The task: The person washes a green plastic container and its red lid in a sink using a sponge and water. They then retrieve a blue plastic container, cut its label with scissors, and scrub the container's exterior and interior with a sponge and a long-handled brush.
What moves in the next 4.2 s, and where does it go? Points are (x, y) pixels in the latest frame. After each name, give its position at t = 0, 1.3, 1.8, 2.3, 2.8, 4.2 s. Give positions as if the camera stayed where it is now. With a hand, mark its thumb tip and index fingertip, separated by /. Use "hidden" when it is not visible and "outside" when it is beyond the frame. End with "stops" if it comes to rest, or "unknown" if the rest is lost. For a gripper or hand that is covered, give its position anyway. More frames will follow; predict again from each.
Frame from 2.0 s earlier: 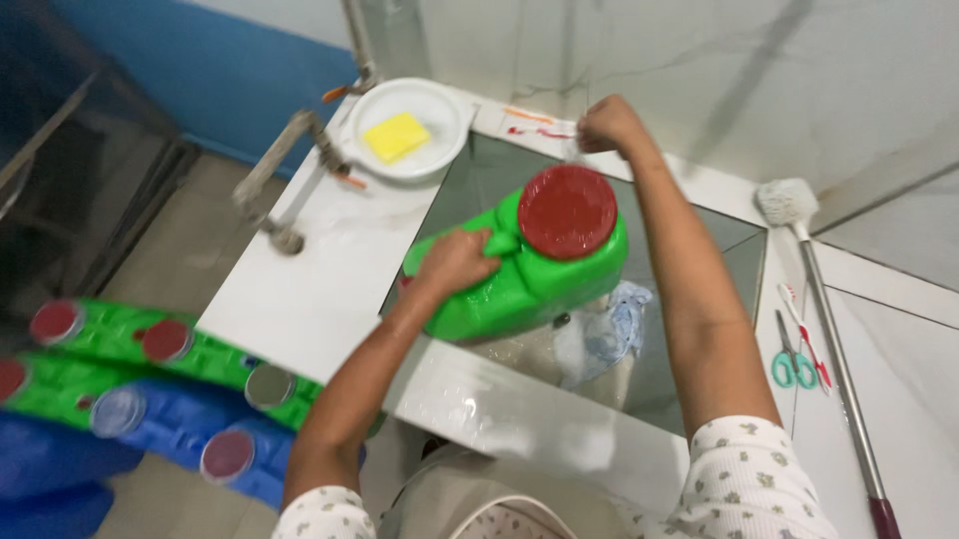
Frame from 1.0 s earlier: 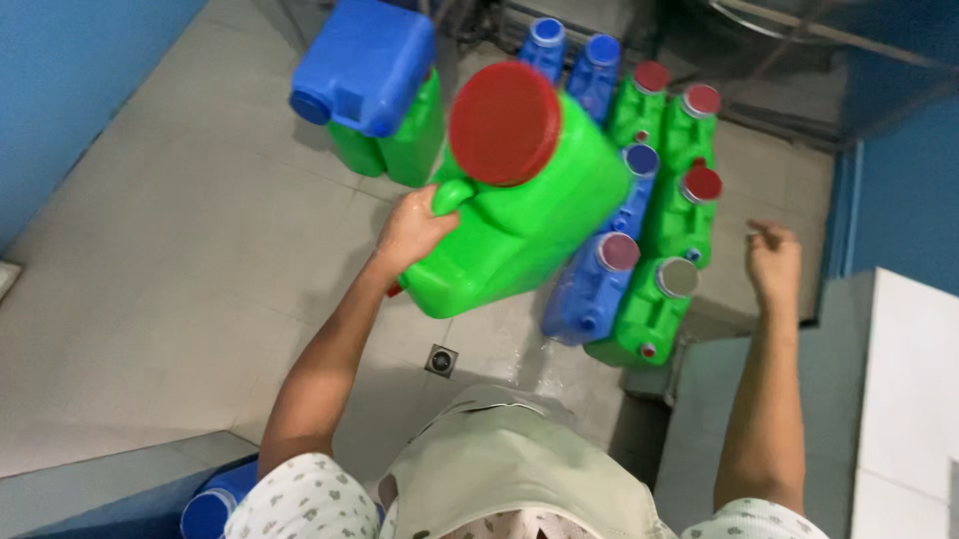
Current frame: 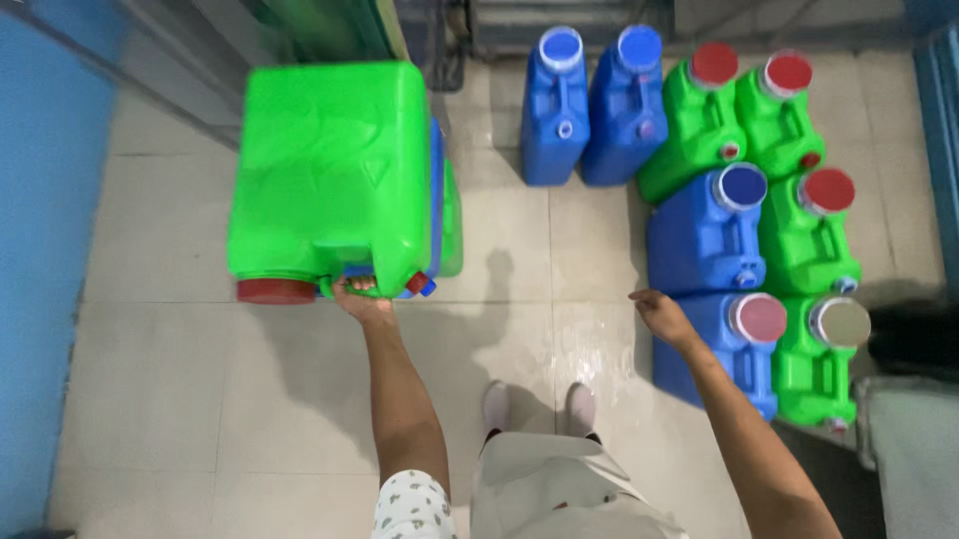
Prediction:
green jerrycan with red lid: (333, 177) (445, 174) hidden hidden hidden hidden
blue plastic jerrycan: (719, 359) (666, 327) (718, 315) outside outside outside
large round red lid: (760, 317) (693, 285) (813, 262) outside outside outside
small blue cap: hidden (714, 384) (861, 525) outside outside outside
left hand: (334, 272)/(347, 285) (660, 325)/(654, 322) (627, 261)/(623, 257) outside outside outside
right hand: (633, 302)/(625, 294) (690, 411)/(695, 394) (766, 453)/(774, 434) outside outside outside

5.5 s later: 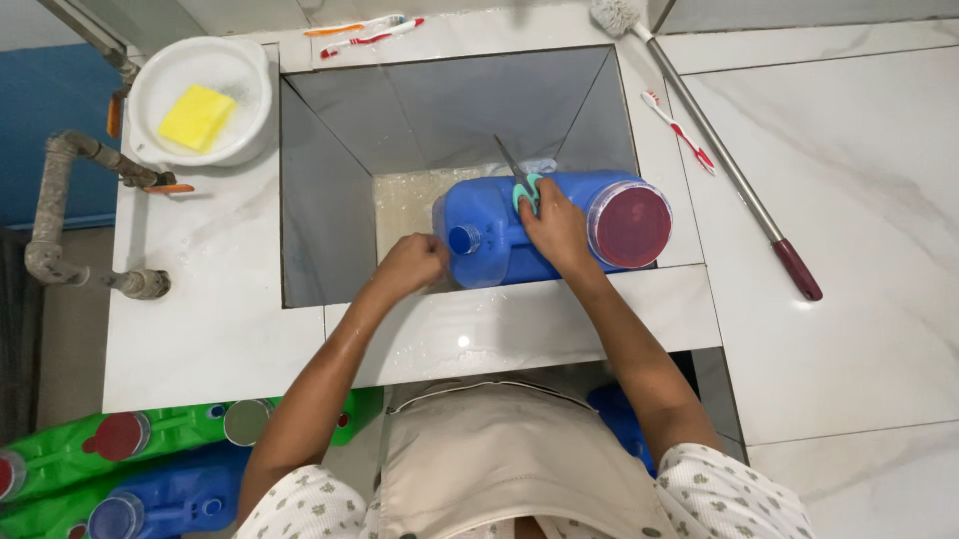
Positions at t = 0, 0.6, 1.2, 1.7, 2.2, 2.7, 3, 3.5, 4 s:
large round red lid: (631, 225) (629, 212) (620, 207) (627, 214) stops
small blue cap: (463, 238) (463, 225) (454, 221) (403, 184) (344, 183) (339, 204) (344, 203) (328, 224) (332, 223)
teal-handled scissors: (520, 181) (555, 175) (642, 211) (498, 225) (390, 233) (381, 238) (380, 206) (351, 226) (381, 197)
printed plastic lid seal: (595, 219) (611, 176) (589, 197) (592, 208) stops
left hand: (447, 256)/(447, 245) (456, 245)/(462, 211) (468, 238)/(457, 221) (431, 191)/(428, 196) (382, 200)/(377, 186) (372, 220)/(364, 203) (375, 219)/(364, 205) (370, 234)/(367, 215) (372, 232)/(366, 218)
right hand: (521, 195)/(535, 185) (551, 191)/(566, 177) (634, 210)/(644, 201) (499, 243)/(495, 245) (421, 227)/(412, 270) (412, 221)/(401, 259) (390, 225)/(397, 208) (385, 233)/(383, 218) (390, 207)/(396, 194)

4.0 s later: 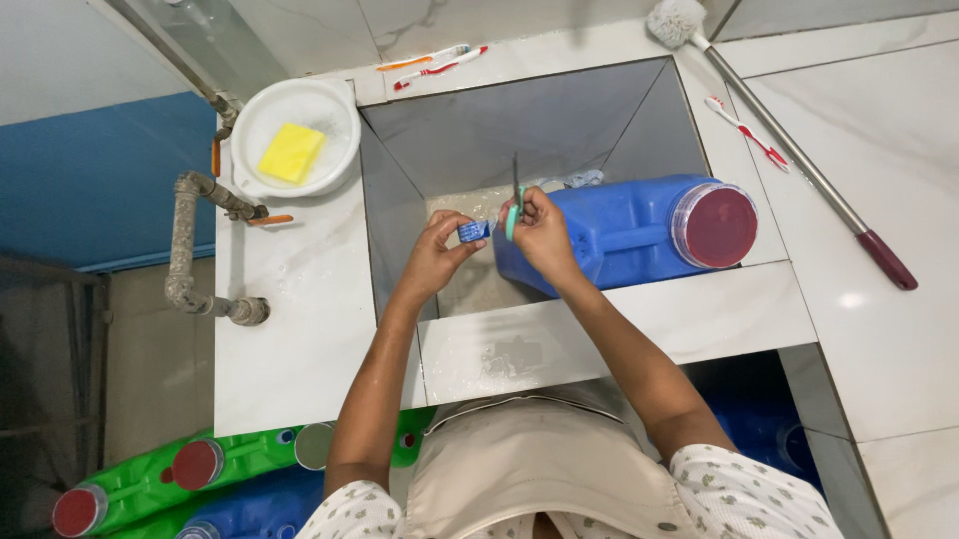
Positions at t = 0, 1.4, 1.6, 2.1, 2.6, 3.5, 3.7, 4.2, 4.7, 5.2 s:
blue plastic jerrycan: (614, 232) (609, 244) (559, 247) (502, 257) (492, 257) stops
large round red lid: (718, 226) (720, 236) (646, 238) (509, 263) (496, 263) (492, 263) (489, 268) (588, 207) (638, 226) (633, 232)
small blue cap: (474, 231) (333, 261) (313, 252) stops
teal-handled scissors: (514, 207) (759, 195) (689, 197) (515, 227) (541, 212) (510, 233) (482, 205) (623, 242) (689, 220) (655, 191)
printed plastic lid seal: (680, 222) (683, 235) (610, 228) (497, 225) (515, 236) (488, 224) (465, 231) (571, 169) (625, 190) (620, 187)
left hand: (483, 245)/(476, 233) (348, 255)/(313, 247) (446, 218)/(434, 202) (483, 247)/(479, 233) (502, 253)/(481, 222) (482, 242)/(463, 230) (470, 252)/(455, 253) (579, 185)/(571, 165) (642, 207)/(630, 181) (639, 207)/(637, 178)
right hand: (500, 221)/(507, 209) (749, 188)/(750, 192) (680, 204)/(688, 200) (505, 233)/(512, 204) (531, 214)/(528, 194) (498, 235)/(503, 214) (476, 210)/(474, 206) (632, 235)/(611, 270) (664, 219)/(669, 218) (657, 202)/(663, 184)

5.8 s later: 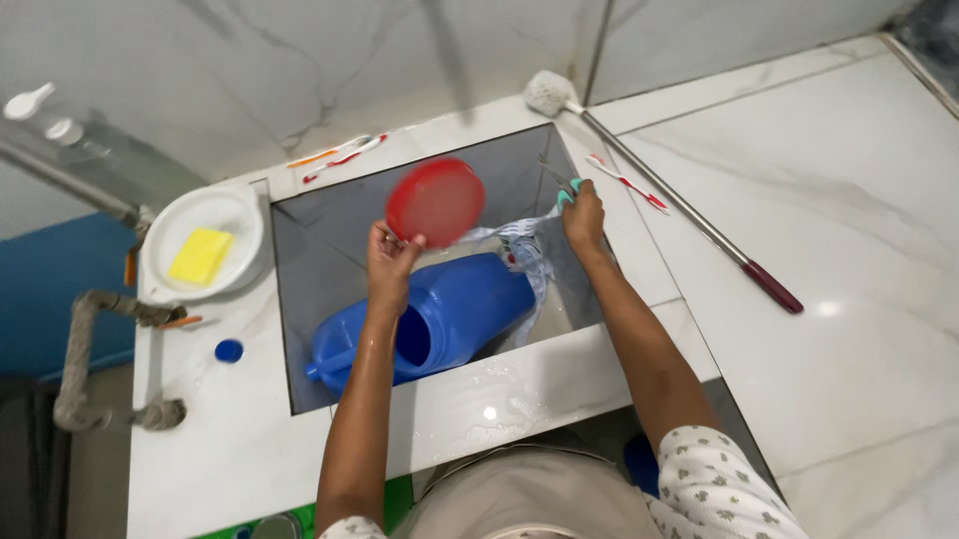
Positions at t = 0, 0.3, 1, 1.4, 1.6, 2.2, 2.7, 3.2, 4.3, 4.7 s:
large round red lid: (436, 202) (320, 205) (257, 314) (247, 309) (267, 290) (320, 257) (323, 263) (329, 266) (228, 310) (209, 365)
teal-handled scissors: (565, 192) (583, 202) (619, 203) stops
yellow sponge: (201, 256) (201, 256) (201, 256) (187, 205) (267, 241) (341, 214) (333, 216) (342, 215) (282, 269) (213, 249)
printed plastic lid seal: (512, 231) (547, 266) hidden hidden hidden hidden hidden hidden hidden hidden
left hand: (423, 237)/(404, 228) (322, 233)/(294, 208) (222, 333)/(239, 305) (206, 324)/(230, 296) (225, 297)/(254, 270) (272, 249)/(307, 228) (284, 240)/(318, 224) (276, 242)/(317, 238) (240, 312)/(206, 284) (290, 354)/(257, 326)
right hand: (565, 197)/(576, 186) (581, 212)/(603, 203) (292, 219)/(285, 199) (199, 220)/(184, 195) (258, 267)/(240, 219) (319, 244)/(325, 221) (335, 236)/(340, 214) (315, 233)/(326, 219) (286, 268)/(286, 267) (226, 259)/(203, 229)

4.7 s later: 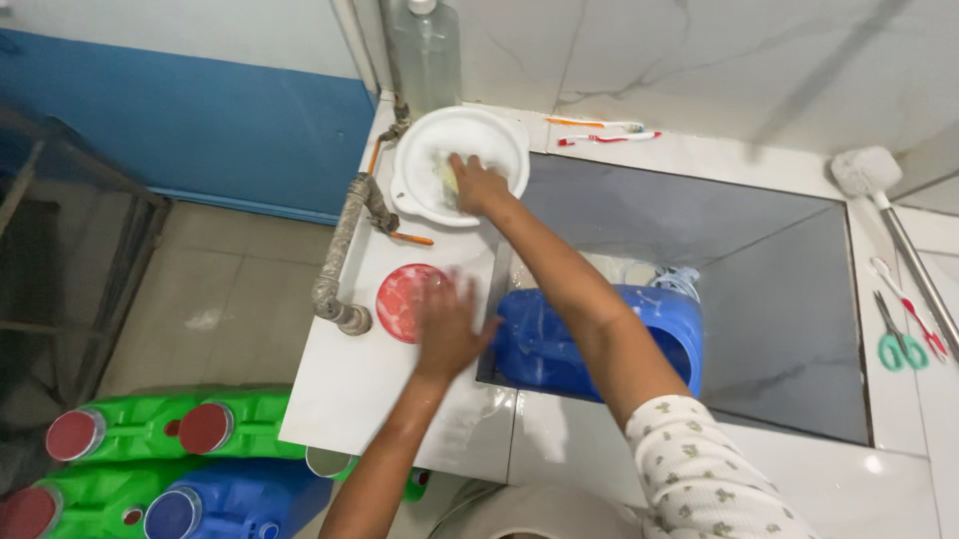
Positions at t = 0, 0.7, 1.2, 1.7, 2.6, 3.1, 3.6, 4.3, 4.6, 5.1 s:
blue plastic jerrycan: (596, 341) (664, 297) (658, 268) (655, 259) (572, 274) (566, 280) (570, 282) (607, 294) (627, 288) (623, 271)
yellow sponge: (448, 175) (744, 216) (807, 176) (749, 235) (673, 247) (678, 264) (672, 291) (667, 174) (722, 191) (700, 205)
left hand: (504, 327)/(483, 283) (673, 298)/(657, 277) (681, 262)/(660, 246) (693, 245)/(663, 248) (529, 246)/(518, 269) (523, 247)/(512, 269) (521, 246)/(505, 262) (577, 251)/(560, 257) (630, 251)/(606, 250) (650, 219)/(643, 188)
right hand: (464, 194)/(453, 153) (713, 242)/(710, 226) (785, 192)/(781, 179) (703, 267)/(707, 247) (634, 268)/(638, 252) (634, 287)/(645, 264) (624, 300)/(639, 272) (653, 205)/(654, 187) (715, 216)/(700, 210) (686, 236)/(674, 224)

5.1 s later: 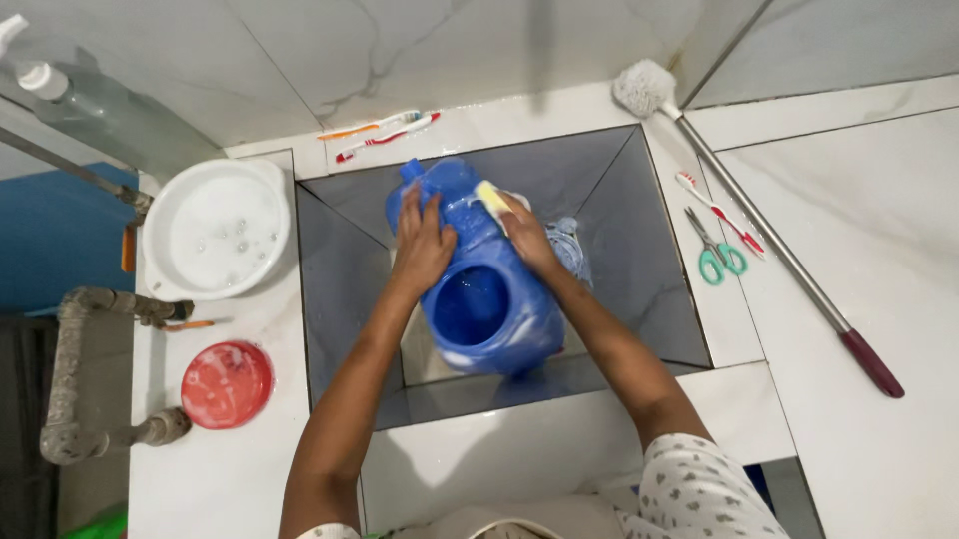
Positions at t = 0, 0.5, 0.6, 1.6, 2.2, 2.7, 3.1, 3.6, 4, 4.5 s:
blue plastic jerrycan: (479, 273) (453, 286) (450, 293) (447, 292) (439, 291) (436, 280) (447, 266) (465, 269) stops
yellow sponge: (494, 201) (458, 206) (502, 199) (465, 192) (512, 231) (494, 222) (409, 212) (524, 196) (518, 227) (492, 216)
left hand: (447, 232)/(430, 202) (429, 268)/(411, 226) (429, 269)/(411, 232) (435, 284)/(420, 260) (362, 250)/(364, 259) (368, 243)/(366, 249) (432, 228)/(416, 209) (471, 225)/(469, 218) (463, 260)/(448, 246) (434, 277)/(423, 251)
right hand: (513, 226)/(505, 214) (463, 218)/(474, 189) (475, 212)/(486, 189) (487, 206)/(482, 199) (497, 237)/(500, 230) (476, 233)/(482, 214) (433, 263)/(429, 251) (521, 224)/(534, 200) (521, 244)/(513, 233) (486, 235)/(502, 210)

